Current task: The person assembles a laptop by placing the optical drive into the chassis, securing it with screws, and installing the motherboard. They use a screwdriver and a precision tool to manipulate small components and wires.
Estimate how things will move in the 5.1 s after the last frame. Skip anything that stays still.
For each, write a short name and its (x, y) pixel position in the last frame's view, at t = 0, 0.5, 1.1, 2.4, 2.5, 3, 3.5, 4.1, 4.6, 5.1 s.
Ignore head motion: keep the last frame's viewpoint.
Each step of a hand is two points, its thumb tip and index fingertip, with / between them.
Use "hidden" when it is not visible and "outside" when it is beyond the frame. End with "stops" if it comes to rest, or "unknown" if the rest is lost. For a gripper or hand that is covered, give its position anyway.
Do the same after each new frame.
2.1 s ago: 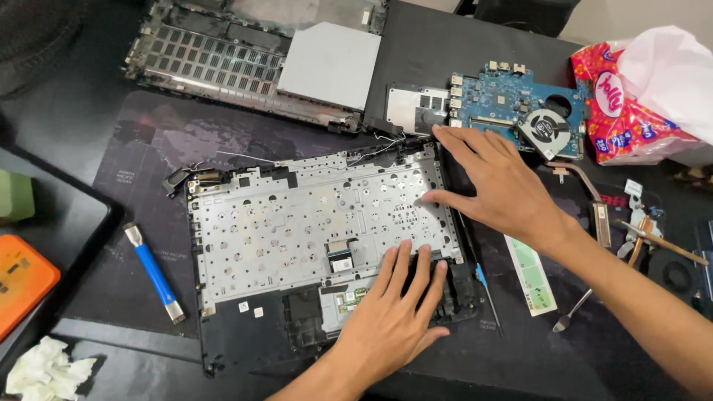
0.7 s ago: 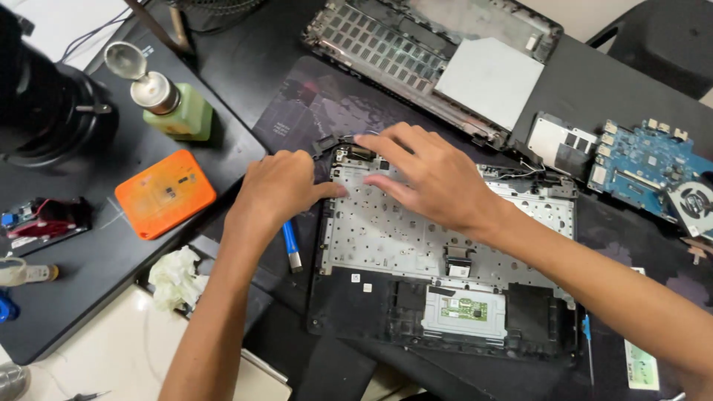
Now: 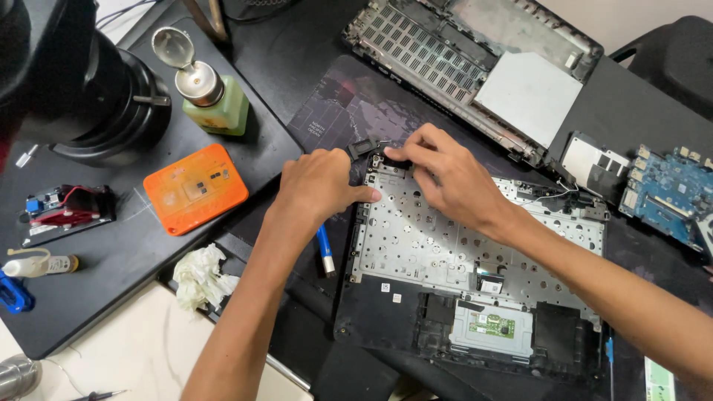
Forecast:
black and blue precision screwdriver: (609, 345) (609, 345) (609, 345) (649, 346) (665, 352) outside outside outside stops
left hand: (378, 203)/(340, 191) (378, 200)/(341, 194) (380, 200)/(335, 206) (587, 376)/(583, 333) (586, 394)/(586, 337) (578, 399)/(618, 359) outside/(631, 378) outside/(620, 376) outside/(620, 377) outside/(607, 382)
right hand: (416, 170)/(390, 151) (397, 199)/(386, 167) (457, 217)/(426, 181) (639, 353)/(639, 324) (660, 349)/(651, 325) outside outside outside (708, 350)/(706, 327) outside/(708, 312)

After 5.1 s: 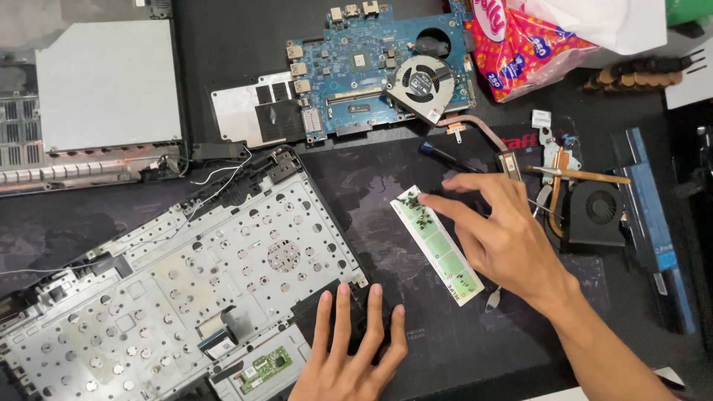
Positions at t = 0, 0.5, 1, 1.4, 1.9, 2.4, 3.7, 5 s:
black and blue precision screwdriver: (466, 168) (466, 168) (466, 168) (466, 168) (466, 168) (466, 168) (624, 200) (507, 226)
left hand: (393, 350)/(398, 311) (390, 348)/(396, 309) (391, 347)/(397, 309) (391, 348)/(398, 306) (415, 300)/(405, 262) (408, 279)/(412, 278) (446, 210)/(447, 199) (356, 222)/(366, 216)
right hand: (455, 221)/(427, 199) (470, 216)/(435, 194) (470, 215)/(439, 203) (441, 232)/(443, 220) (438, 255)/(444, 245) (451, 240)/(450, 227) (592, 193)/(642, 202) (523, 215)/(572, 201)

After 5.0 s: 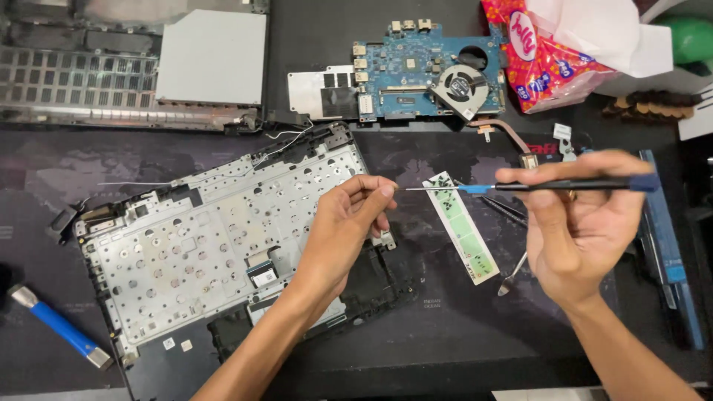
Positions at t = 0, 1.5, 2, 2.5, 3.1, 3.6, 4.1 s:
black and blue precision screwdriver: (524, 187) (321, 80) (300, 90) (339, 61) (562, 173) (569, 176) (577, 155)
left hand: (390, 191)/(397, 191) (343, 228)/(332, 181) (342, 224)/(331, 180) (340, 223)/(330, 177) (398, 218)/(407, 192) (430, 218)/(447, 198) (461, 194)/(449, 190)
right hand: (538, 189)/(581, 176) (342, 66)/(381, 26) (330, 70)/(359, 36) (352, 61)/(391, 4) (589, 132)/(591, 118) (596, 150)/(599, 137) (627, 146)/(635, 140)

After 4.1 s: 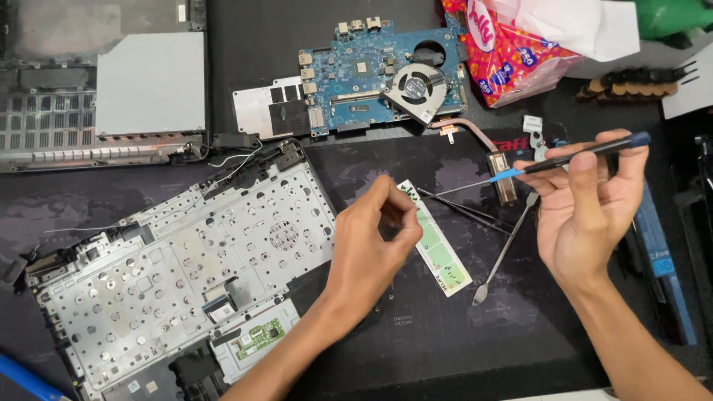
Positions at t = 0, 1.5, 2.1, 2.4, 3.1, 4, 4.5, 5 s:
black and blue precision screwdriver: (537, 167) (225, 191) outside outside outside outside outside outside
small black wired laptop speaker: (14, 271) (14, 271) (14, 271) (14, 271) (14, 271) (14, 271) (14, 271) outside
left hand: (415, 217)/(401, 214) outside outside outside outside (9, 276)/outside (6, 281)/(9, 298) outside
right hand: (589, 154)/(599, 146) (235, 191)/(241, 139) outside outside outside outside outside outside

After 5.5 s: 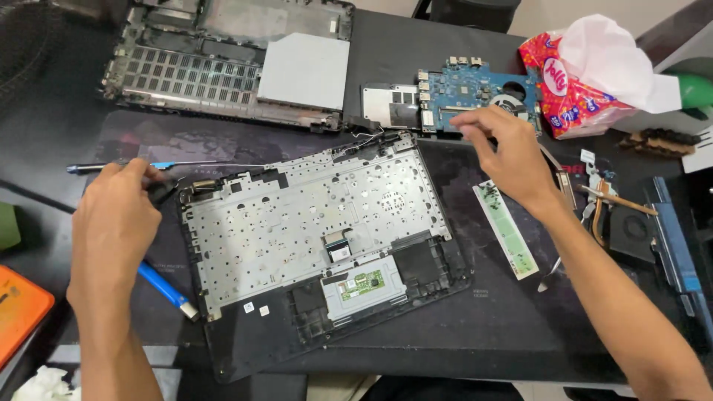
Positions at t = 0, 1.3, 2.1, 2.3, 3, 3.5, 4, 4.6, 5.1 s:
small black wired laptop speaker: (159, 192) (149, 167) (325, 229) (333, 225) (344, 196) (289, 180) (225, 296) (163, 372) (186, 368)
small black wired laptop speaker with connector: (360, 123) (393, 101) (409, 132) (385, 159) (365, 198) (488, 93) (454, 163) (391, 211) (386, 219)
left hand: (141, 191)/(151, 175) (160, 175)/(147, 153) (326, 221)/(342, 223) (341, 225)/(356, 219) (346, 202)/(364, 200) (287, 190)/(310, 182) (217, 314)/(203, 274) (174, 382)/(133, 377) (185, 365)/(158, 363)
right hand: (463, 129)/(456, 119) (382, 111)/(399, 97) (420, 159)/(406, 128) (404, 189)/(384, 157) (378, 229)/(387, 187) (500, 102)/(499, 67) (456, 157)/(441, 135) (395, 210)/(384, 198) (392, 217)/(385, 204)

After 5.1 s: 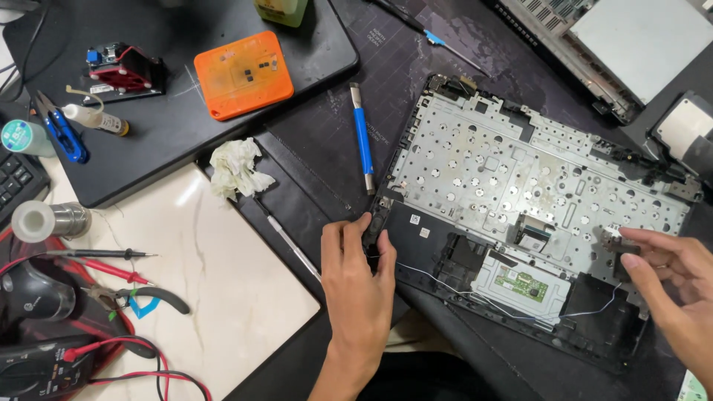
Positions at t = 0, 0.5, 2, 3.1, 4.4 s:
small black wired laptop speaker: (373, 236) (376, 225) (393, 207) stops
black metal tweezers: hidden hidden outside (499, 247) (457, 287)
left hand: (383, 236)/(367, 217) (367, 240)/(360, 219) (474, 284)/(499, 264) (353, 250)/(369, 231) (369, 252)/(377, 233)
right hand: (628, 259)/(630, 241) (630, 267)/(639, 253) outside (481, 252)/(497, 228) (433, 273)/(447, 256)

